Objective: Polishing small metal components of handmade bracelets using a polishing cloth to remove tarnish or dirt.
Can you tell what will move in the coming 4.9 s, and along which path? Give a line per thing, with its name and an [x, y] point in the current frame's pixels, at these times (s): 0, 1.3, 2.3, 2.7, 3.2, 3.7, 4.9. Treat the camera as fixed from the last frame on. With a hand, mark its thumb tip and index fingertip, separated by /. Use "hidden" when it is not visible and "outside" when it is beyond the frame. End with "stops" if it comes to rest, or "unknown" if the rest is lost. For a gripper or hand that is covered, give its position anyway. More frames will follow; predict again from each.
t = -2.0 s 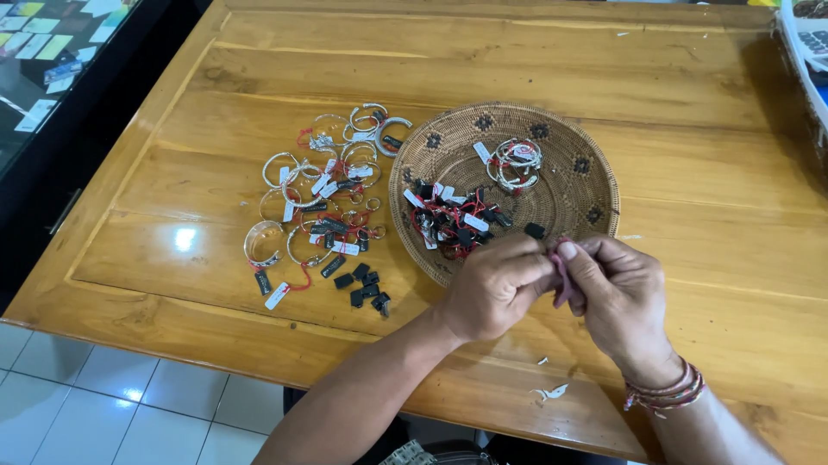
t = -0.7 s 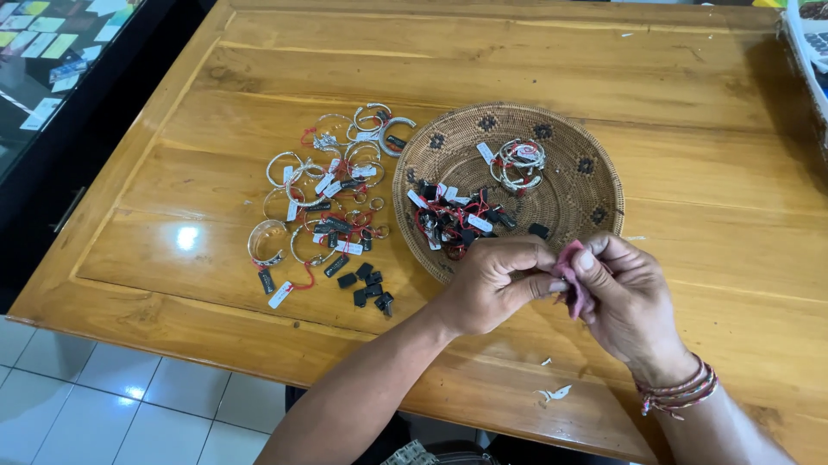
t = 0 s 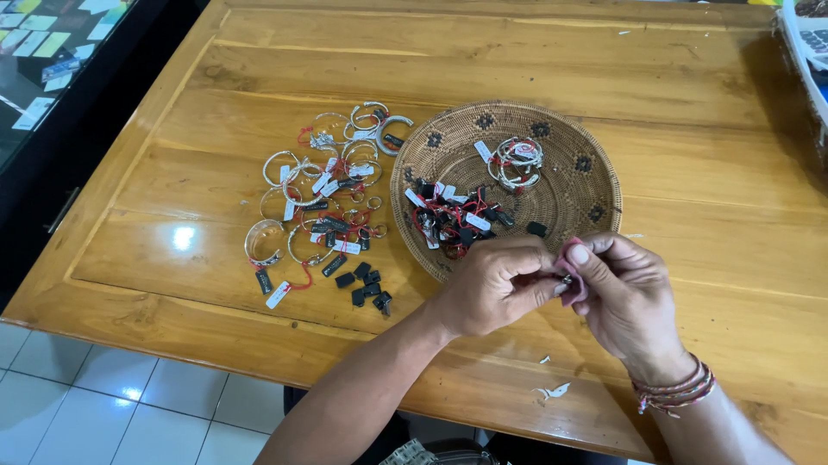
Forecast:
left hand: [565, 283]/[558, 283] [564, 276]/[568, 274] [568, 283]/[566, 277] [564, 284]/[562, 276] [572, 291]/[570, 288] [583, 301]/[571, 304] [562, 286]/[568, 279]
right hand: [575, 247]/[570, 255] [568, 254]/[557, 255] [572, 258]/[567, 256] [564, 267]/[563, 261] [580, 258]/[567, 267] [567, 264]/[563, 268] [563, 261]/[561, 263]

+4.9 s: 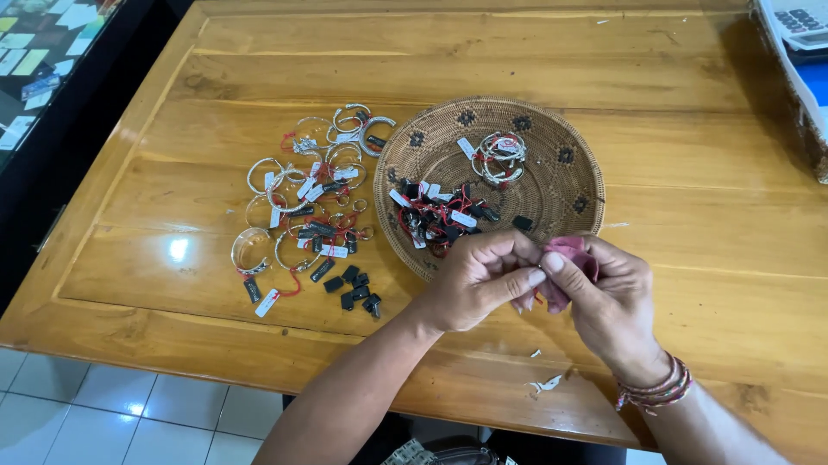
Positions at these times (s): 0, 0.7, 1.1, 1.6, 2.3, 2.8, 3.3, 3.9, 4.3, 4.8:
pink polishing cloth: [564, 267] [562, 267] [564, 266] [565, 282] [554, 271] [556, 267] [543, 271] [551, 265] [556, 263] [565, 263]
small silver ring with red string and tag: hidden hidden hidden [544, 250] [532, 255] hidden hidden hidden hidden [544, 272]
left hand: [546, 280]/[552, 272] [548, 275]/[548, 273] [549, 276]/[550, 278] [534, 258]/[542, 259] [538, 260]/[540, 271] [542, 266]/[542, 260] [531, 256]/[518, 233] [538, 256]/[538, 249] [544, 267]/[543, 266] [544, 266]/[542, 266]
right hand: [547, 254]/[545, 257] [542, 257]/[541, 253] [546, 255]/[543, 255] [565, 262]/[556, 255] [560, 248]/[543, 245] [558, 252]/[549, 243] [541, 258]/[539, 241] [550, 244]/[547, 256] [566, 251]/[544, 255] [570, 249]/[548, 262]

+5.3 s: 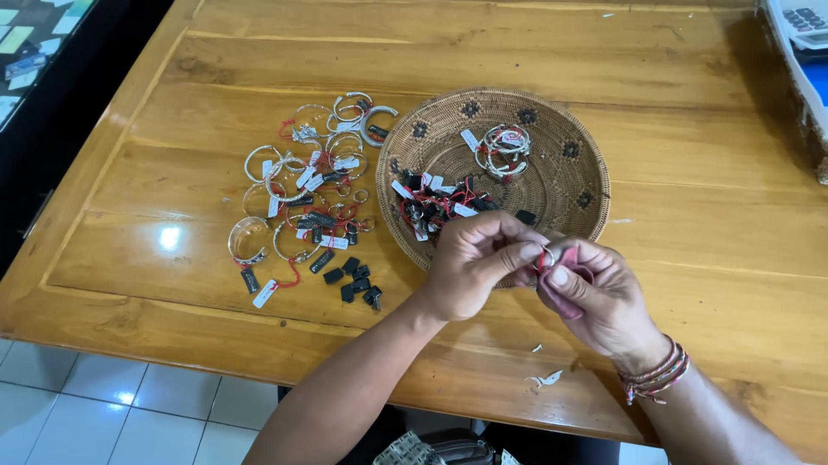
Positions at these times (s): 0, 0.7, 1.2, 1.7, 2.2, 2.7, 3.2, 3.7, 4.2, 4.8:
pink polishing cloth: [563, 283] [561, 275] [573, 276] [572, 270] [569, 279] [572, 270] [542, 260] [553, 256] [539, 271] [541, 266]
left hand: [539, 250]/[541, 250] [530, 236]/[538, 230] [535, 240]/[544, 233] [549, 256]/[557, 259] [541, 241]/[548, 232] [553, 262]/[558, 259] [540, 256]/[537, 267] [555, 271]/[540, 284] [543, 265]/[530, 279] [537, 264]/[529, 263]
right hand: [550, 267]/[544, 267] [562, 266]/[542, 252] [556, 268]/[566, 252] [566, 248]/[551, 266] [563, 253]/[553, 264] [595, 229]/[561, 275] [542, 268]/[548, 234] [556, 258]/[553, 259] [542, 270]/[546, 254] [544, 268]/[546, 254]

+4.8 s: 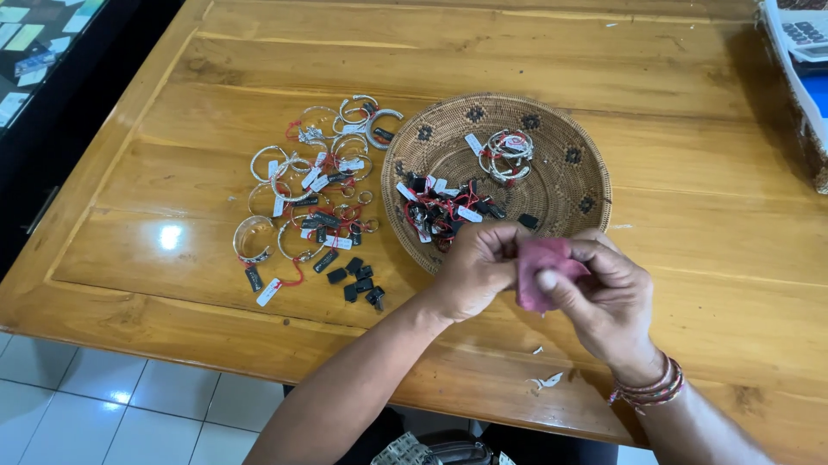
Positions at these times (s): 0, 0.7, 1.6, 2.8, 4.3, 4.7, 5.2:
pink polishing cloth: [545, 269] [558, 268] [556, 269] [570, 263] [570, 256] stops
left hand: [541, 266]/[532, 266] [545, 274]/[538, 275] [545, 265]/[539, 269] [548, 268]/[542, 266] [546, 258]/[541, 265] [553, 270]/[544, 278] [554, 274]/[544, 283]
right hand: [547, 271]/[550, 256] [549, 269]/[541, 271] [552, 266]/[550, 265] [560, 255]/[553, 255] [560, 250]/[551, 268] [578, 246]/[567, 274] [587, 254]/[573, 284]

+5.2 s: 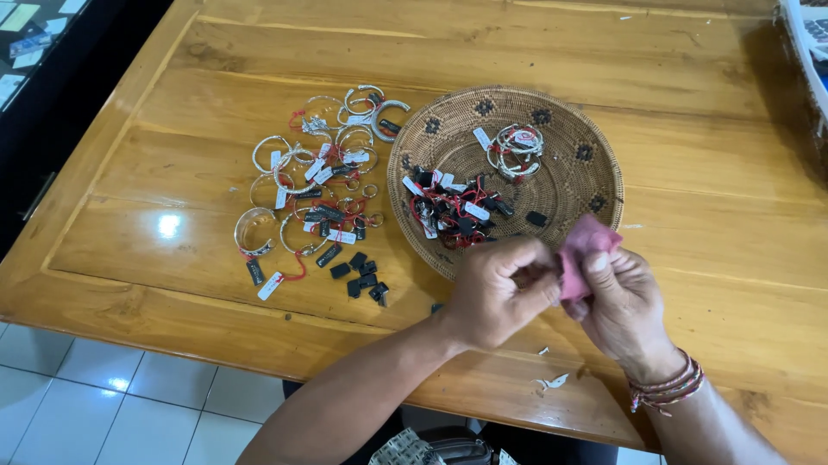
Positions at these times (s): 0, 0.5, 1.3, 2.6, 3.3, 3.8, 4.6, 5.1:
pink polishing cloth: [585, 252] [582, 264] [586, 266] [594, 264] [593, 268] [591, 264] [580, 269] [580, 273]
left hand: [564, 275]/[554, 283] [547, 253]/[547, 255] [569, 267]/[565, 266] [564, 266]/[557, 276] [559, 265]/[553, 268] [562, 265]/[559, 273] [550, 250]/[555, 255] [559, 257]/[563, 257]
right hand: [597, 254]/[581, 284] [575, 256]/[562, 270] [568, 264]/[560, 267] [585, 254]/[574, 266] [589, 254]/[570, 271] [586, 255]/[571, 260] [578, 254]/[561, 266] [565, 269]/[551, 282]

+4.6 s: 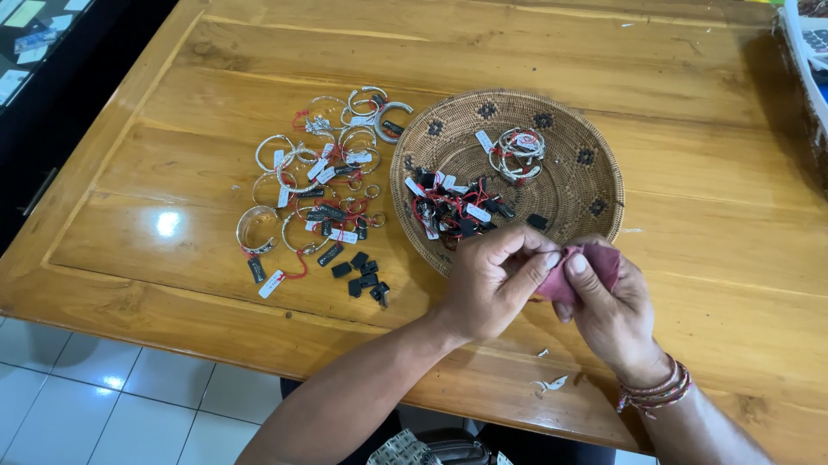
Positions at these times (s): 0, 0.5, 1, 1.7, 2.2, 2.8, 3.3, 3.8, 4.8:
pink polishing cloth: [581, 271] [580, 275] [582, 277] [588, 266] [595, 265] [595, 253] [597, 250] [587, 259] [567, 276]
small silver ring with red string and tag: hidden [567, 259] [568, 258] [571, 256] [566, 252] [553, 237] [566, 261] [566, 258] [567, 254]
left hand: [552, 251]/[557, 257] [560, 258]/[564, 259] [561, 261]/[570, 264] [567, 262]/[572, 253] [553, 255]/[555, 254] [550, 250]/[549, 244] [565, 270]/[555, 275] [548, 271]/[567, 225] [558, 256]/[555, 271]
right hand: [579, 257]/[561, 268] [565, 271]/[552, 284] [573, 262]/[552, 289] [571, 256]/[559, 254] [567, 264]/[558, 255] [589, 257]/[593, 251] [586, 250]/[573, 243] [573, 263]/[566, 264] [553, 272]/[556, 256]

